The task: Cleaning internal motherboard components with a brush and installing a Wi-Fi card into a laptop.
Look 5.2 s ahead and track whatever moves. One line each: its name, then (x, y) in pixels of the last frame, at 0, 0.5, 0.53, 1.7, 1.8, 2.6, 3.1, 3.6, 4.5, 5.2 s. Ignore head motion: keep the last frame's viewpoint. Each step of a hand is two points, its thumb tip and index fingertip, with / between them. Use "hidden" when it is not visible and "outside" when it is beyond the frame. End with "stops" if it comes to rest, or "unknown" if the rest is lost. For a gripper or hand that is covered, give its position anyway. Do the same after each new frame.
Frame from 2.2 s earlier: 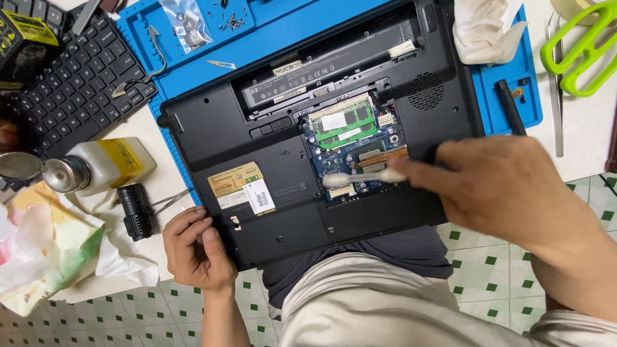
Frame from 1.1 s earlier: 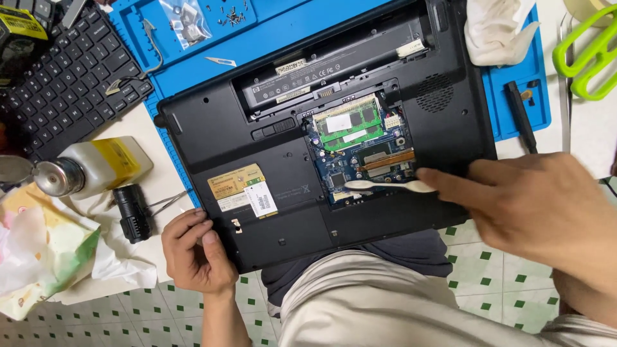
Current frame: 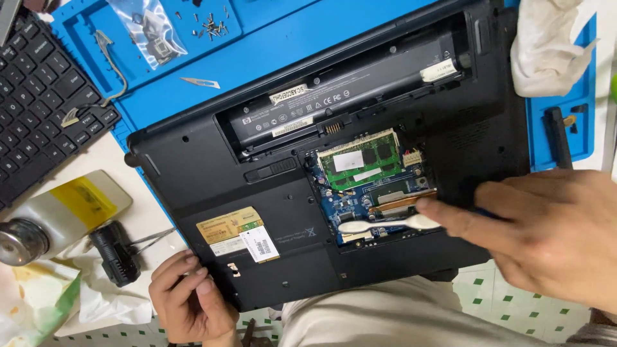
white and blue toothbrush: (429, 221) (456, 222) (446, 223) (436, 218) (436, 207) (422, 207) (430, 200) (466, 216) (416, 87) (376, 126)
green Wi-Fi card with white label: (258, 243) (258, 243) (258, 243) (258, 243) (258, 243) (258, 243) (258, 243) (253, 240) (216, 178) (226, 150)
left hand: (199, 279)/(205, 270) (201, 280)/(205, 270) (200, 280)/(204, 270) (203, 282)/(207, 267) (203, 282)/(207, 267) (203, 281)/(207, 267) (199, 286)/(204, 269) (279, 256)/(226, 245) (152, 140)/(236, 205) (152, 126)/(252, 153)
right hand: (491, 222)/(421, 201) (533, 225)/(450, 199) (520, 225)/(442, 201) (503, 213)/(434, 199) (508, 203)/(437, 186) (493, 195)/(421, 189) (485, 213)/(430, 181) (500, 222)/(469, 201) (441, 108)/(426, 76) (399, 113)/(399, 118)

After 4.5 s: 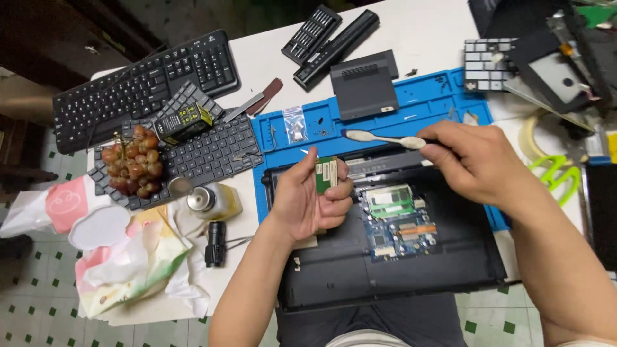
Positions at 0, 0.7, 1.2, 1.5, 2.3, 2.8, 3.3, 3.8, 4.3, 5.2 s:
white and blue toothbrush: (416, 144) (401, 168) (443, 181) (420, 245) (419, 294) (419, 293) (419, 303) (455, 286) (512, 307) (446, 294)
green Wi-Fi card with white label: (327, 175) (327, 170) (317, 171) (322, 205) (350, 257) (351, 257) (352, 260) (357, 259) (365, 264) (377, 271)
left hand: (316, 148)/(343, 176) (308, 150)/(347, 166) (290, 154)/(333, 162) (302, 191)/(336, 198) (332, 251)/(359, 233) (334, 252)/(359, 234) (333, 252)/(359, 235) (358, 258)/(363, 249) (389, 330)/(378, 328) (380, 283)/(375, 260)
right hand: (425, 149)/(420, 142) (411, 162)/(411, 166) (452, 188)/(447, 173) (426, 252)/(420, 234) (425, 295)/(417, 284) (428, 294)/(420, 285) (432, 306)/(417, 293) (460, 292)/(450, 275) (514, 314)/(506, 294) (454, 305)/(450, 286)

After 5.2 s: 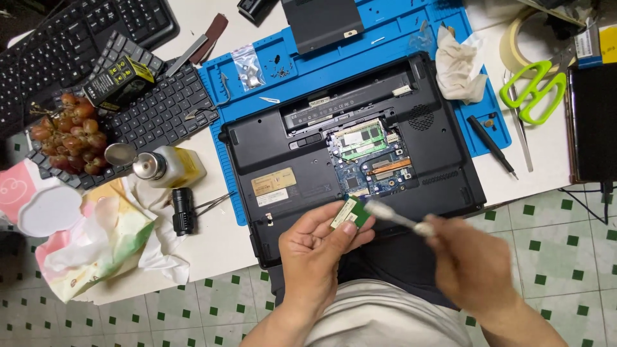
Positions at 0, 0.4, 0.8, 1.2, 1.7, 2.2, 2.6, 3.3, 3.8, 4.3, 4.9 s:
white and blue toothbrush: (426, 229) (421, 237) (428, 217) (437, 207) (435, 216) (452, 200) (426, 218) (429, 221) (412, 212) (414, 228) (428, 229)
green Wi-Fi card with white label: (350, 216) (347, 214) (351, 215) (350, 218) (344, 221) (345, 221) (350, 219) (341, 210) (352, 216) (340, 202) (326, 195)
left hand: (352, 227)/(347, 204) (351, 226)/(344, 203) (350, 229)/(344, 202) (345, 224)/(344, 206) (343, 221)/(345, 210) (342, 222)/(345, 208) (350, 229)/(352, 205) (352, 214)/(345, 182) (357, 222)/(333, 178) (335, 204)/(333, 185) (308, 181)/(341, 170)
right hand: (435, 238)/(430, 220) (447, 248)/(426, 230) (440, 228)/(432, 210) (445, 216)/(437, 197) (453, 213)/(433, 205) (465, 200)/(451, 191) (435, 215)/(437, 229) (436, 229)/(428, 211) (421, 215)/(413, 212) (435, 223)/(416, 223) (438, 232)/(427, 218)

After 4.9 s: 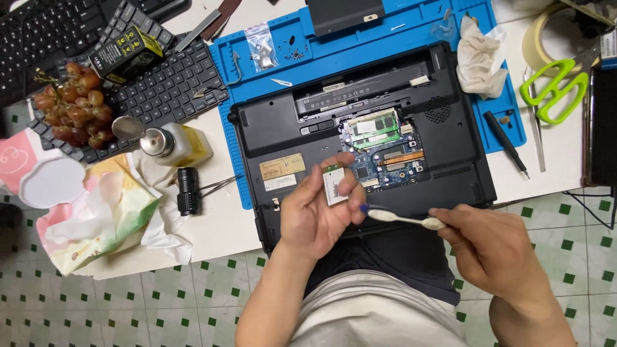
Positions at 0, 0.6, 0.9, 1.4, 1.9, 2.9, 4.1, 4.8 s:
white and blue toothbrush: (436, 224) (422, 223) (413, 228) (448, 213) (419, 205) (496, 143) (486, 117) (486, 117)
green Wi-Fi card with white label: (335, 184) (334, 183) (334, 186) (341, 192) (348, 202) (307, 184) (357, 176) (365, 156)
left hand: (318, 168)/(352, 159) (312, 178)/(337, 161) (312, 181)/(336, 163) (317, 178)/(353, 168) (359, 209)/(366, 175) (303, 177)/(309, 186) (349, 175)/(344, 167) (298, 124)/(297, 114)
right hand: (446, 228)/(436, 213) (425, 226)/(425, 215) (424, 233)/(414, 218) (455, 219)/(451, 202) (433, 210)/(420, 197) (507, 147)/(510, 143) (374, 171)/(365, 142) (365, 144)/(361, 146)

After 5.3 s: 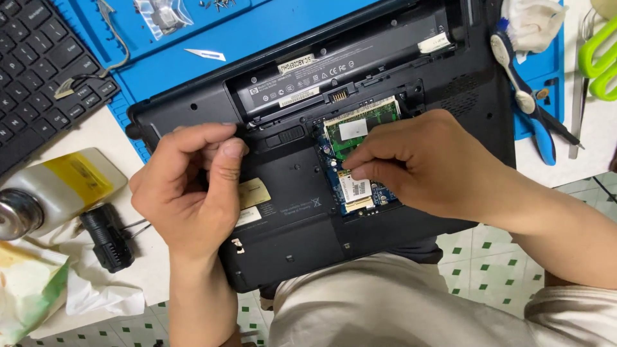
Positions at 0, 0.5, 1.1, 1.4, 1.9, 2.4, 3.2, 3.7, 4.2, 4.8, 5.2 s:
right hand: (356, 168)/(345, 169) (353, 169)/(343, 174) (350, 167)/(346, 175) (353, 161)/(343, 172) (349, 161)/(338, 167) (355, 156)/(339, 170) (358, 160)/(342, 171) (359, 162)/(342, 168) (363, 163)/(341, 172) (372, 163)/(344, 170) (369, 163)/(341, 169)

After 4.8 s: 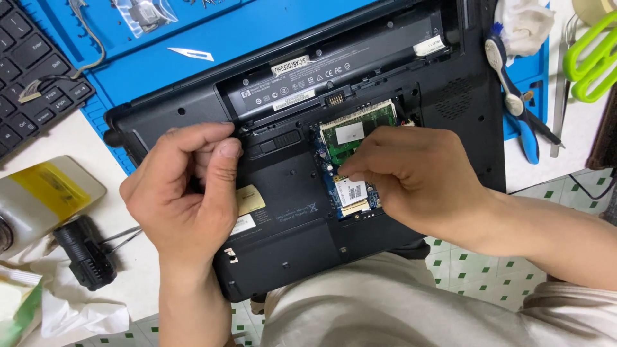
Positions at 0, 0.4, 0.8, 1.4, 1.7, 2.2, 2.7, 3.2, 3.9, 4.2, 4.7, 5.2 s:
right hand: (370, 167)/(342, 174) (368, 167)/(340, 174) (373, 166)/(342, 175) (364, 166)/(341, 176) (366, 163)/(342, 175) (362, 166)/(342, 177) (352, 177)/(340, 171) (356, 181)/(349, 165) (353, 173)/(349, 174) (359, 168)/(346, 171) (372, 163)/(348, 177) (387, 169)/(348, 171)

